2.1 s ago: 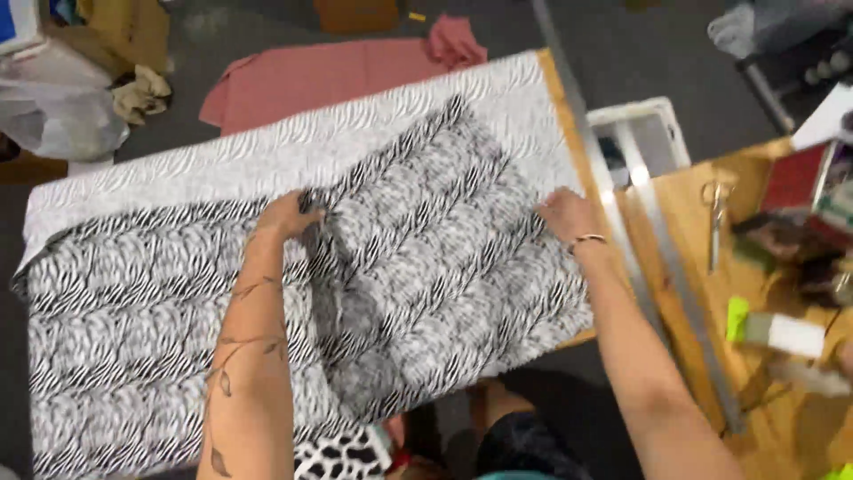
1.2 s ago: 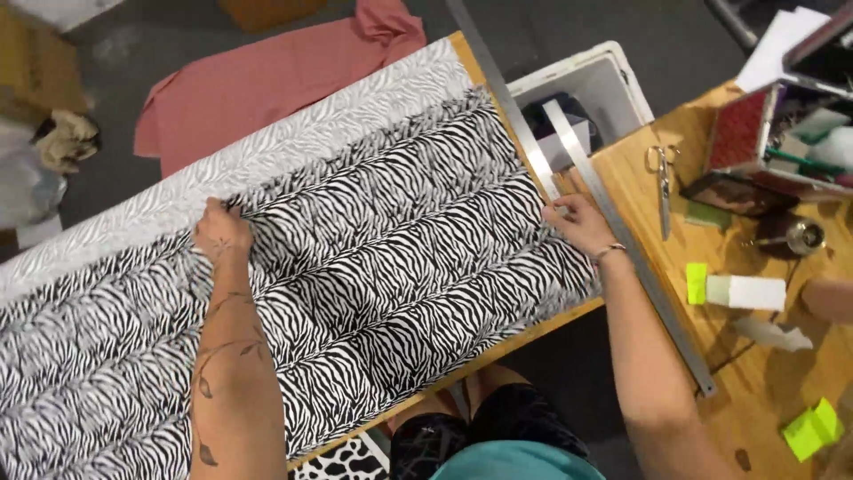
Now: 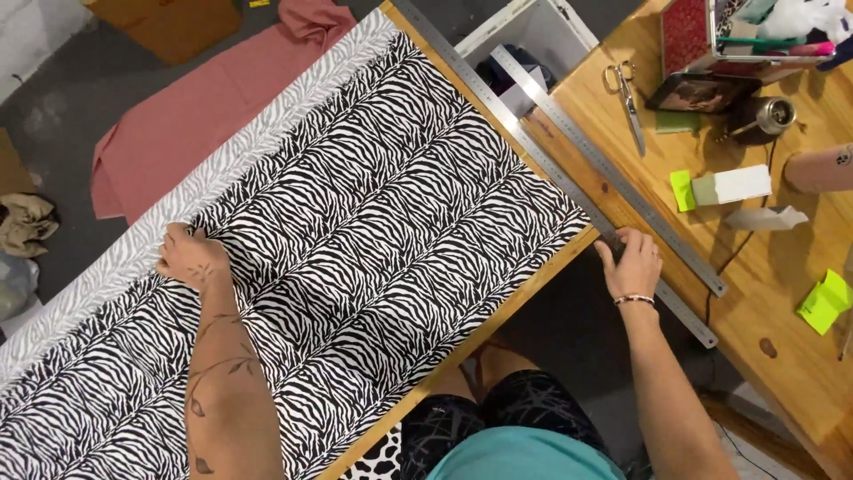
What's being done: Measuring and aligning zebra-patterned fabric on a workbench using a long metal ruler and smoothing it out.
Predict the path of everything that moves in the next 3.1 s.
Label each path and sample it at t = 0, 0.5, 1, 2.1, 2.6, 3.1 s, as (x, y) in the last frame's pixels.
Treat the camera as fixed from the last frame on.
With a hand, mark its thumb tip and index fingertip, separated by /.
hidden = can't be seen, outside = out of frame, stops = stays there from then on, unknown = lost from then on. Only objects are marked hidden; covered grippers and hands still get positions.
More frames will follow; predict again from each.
zebra-patterned fabric: (267, 273) (263, 270) (256, 299) stops
shorter metal ruler: (606, 167) (601, 167) (594, 170) (471, 197) (470, 195) (596, 154)
left hand: (197, 228)/(185, 231) (168, 245)/(178, 243) (484, 291)/(462, 238) (519, 301)/(520, 247) (516, 294)/(522, 252) (512, 310)/(511, 274)
right hand: (597, 240)/(619, 234) (631, 217)/(648, 197) (626, 210)/(629, 207) (569, 239)/(573, 232) (538, 275)/(554, 255) (640, 239)/(656, 229)

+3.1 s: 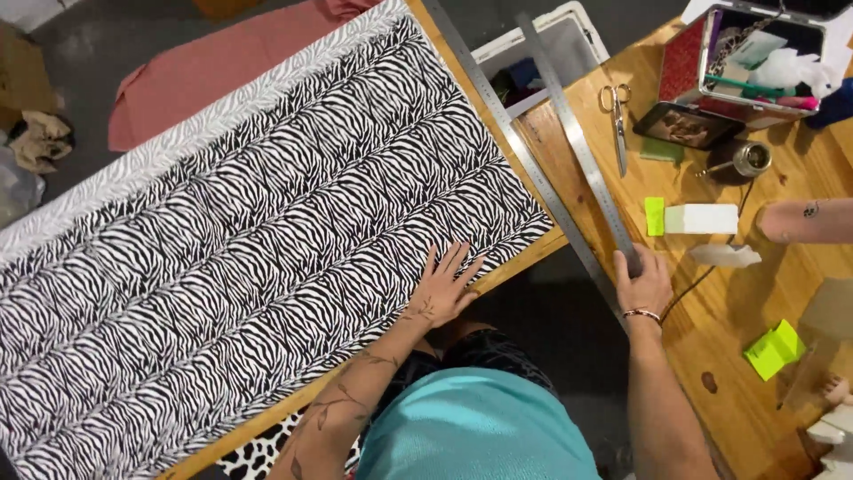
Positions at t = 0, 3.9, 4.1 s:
zebra-patterned fabric: (247, 240) (241, 291) (242, 295)
left hand: (479, 292)/(485, 257) outside outside

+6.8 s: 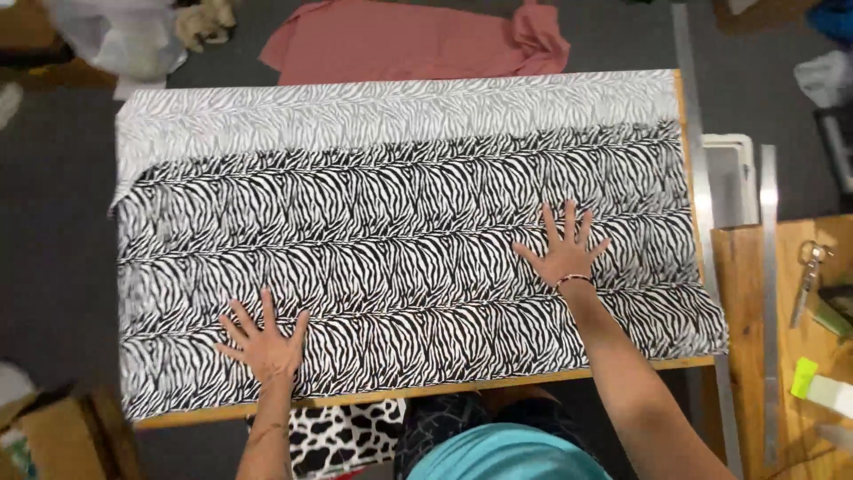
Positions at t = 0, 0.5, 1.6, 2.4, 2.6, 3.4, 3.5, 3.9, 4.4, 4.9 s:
zebra-patterned fabric: (407, 233) (390, 235) (430, 227) stops
long metal ruler: (702, 233) (702, 233) (709, 224) (422, 243) (416, 237) (428, 235) stops
left hand: (306, 311)/(263, 288) (310, 311)/(260, 285) (521, 385)/(543, 333) (597, 400)/(615, 361) (597, 399)/(608, 361) (600, 396)/(631, 363) (604, 402)/(630, 367) (625, 370)/(628, 348) (377, 345)/(339, 330) (209, 371)/(160, 384)
right hand: (512, 242)/(546, 203) (515, 239)/(548, 199) (763, 381)/(739, 396) (575, 285)/(582, 296) (562, 274)/(569, 262) (672, 357)/(706, 336) (675, 350)/(706, 335) (626, 348)/(650, 318) (624, 353)/(653, 320) (615, 351)/(652, 317)

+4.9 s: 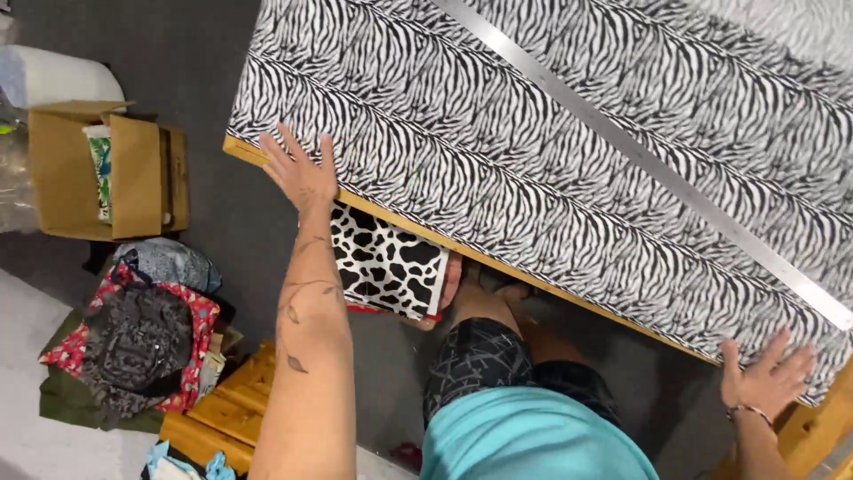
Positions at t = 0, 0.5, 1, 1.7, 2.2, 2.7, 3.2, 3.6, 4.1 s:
zebra-patterned fabric: (586, 120) (564, 101) (552, 111) (576, 107) stops
left hand: (326, 136)/(277, 124) (230, 119)/(235, 148) (223, 113)/(222, 115) (515, 243)/(512, 209) (590, 292)/(592, 253) (606, 296)/(612, 259) (714, 362)/(746, 339) (712, 327)/(738, 291) (601, 259)/(597, 220)

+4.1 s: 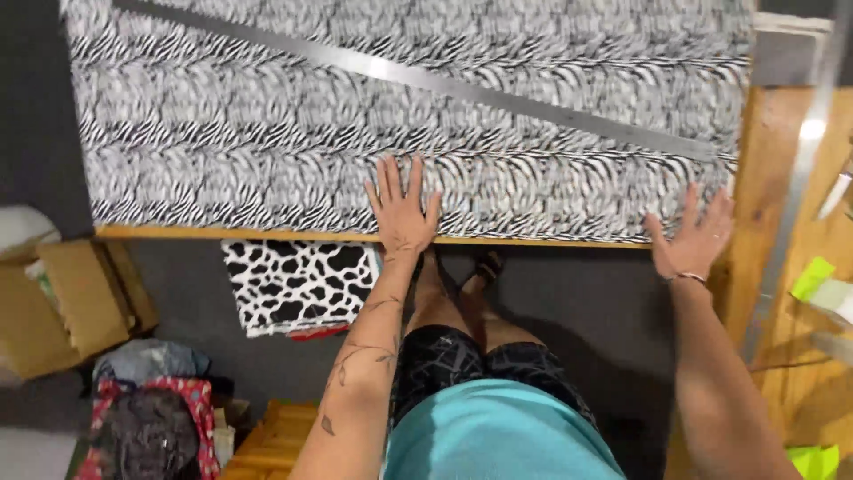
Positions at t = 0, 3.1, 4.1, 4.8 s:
shorter metal ruler: (797, 187) hidden (791, 191) (824, 196)
left hand: (439, 191)/(417, 157) outside (578, 264)/(594, 227) (633, 282)/(670, 238)
right hand: (649, 217)/(693, 184) (455, 173)/(464, 141) (718, 290)/(750, 289) (716, 315)/(742, 305)

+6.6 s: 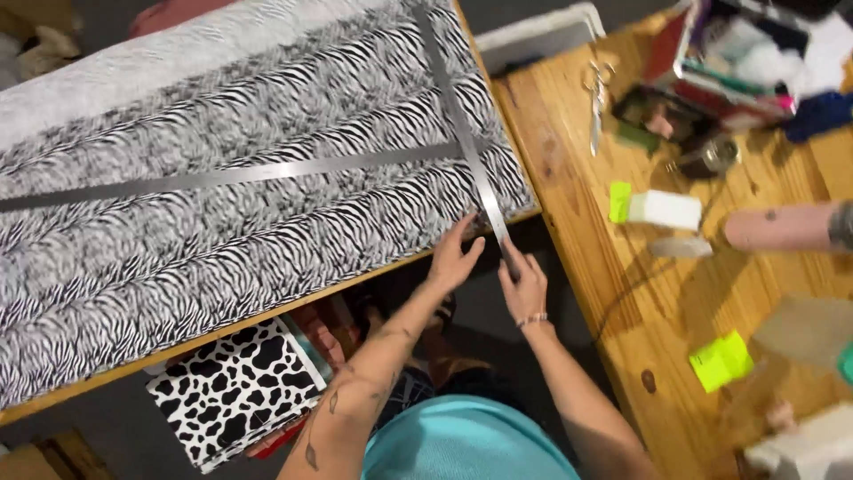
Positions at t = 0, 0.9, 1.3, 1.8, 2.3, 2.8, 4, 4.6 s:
shorter metal ruler: (467, 144) (23, 321) (1, 350) outside outside outside (193, 222) (193, 222)
left hand: (483, 237)/(474, 210) (48, 399)/(80, 401) outside outside outside outside (307, 289)/(287, 271) (394, 289)/(380, 257)
right hand: (504, 264)/(505, 237) (155, 295)/(150, 288) outside outside outside outside (332, 250)/(317, 238) (478, 245)/(480, 216)

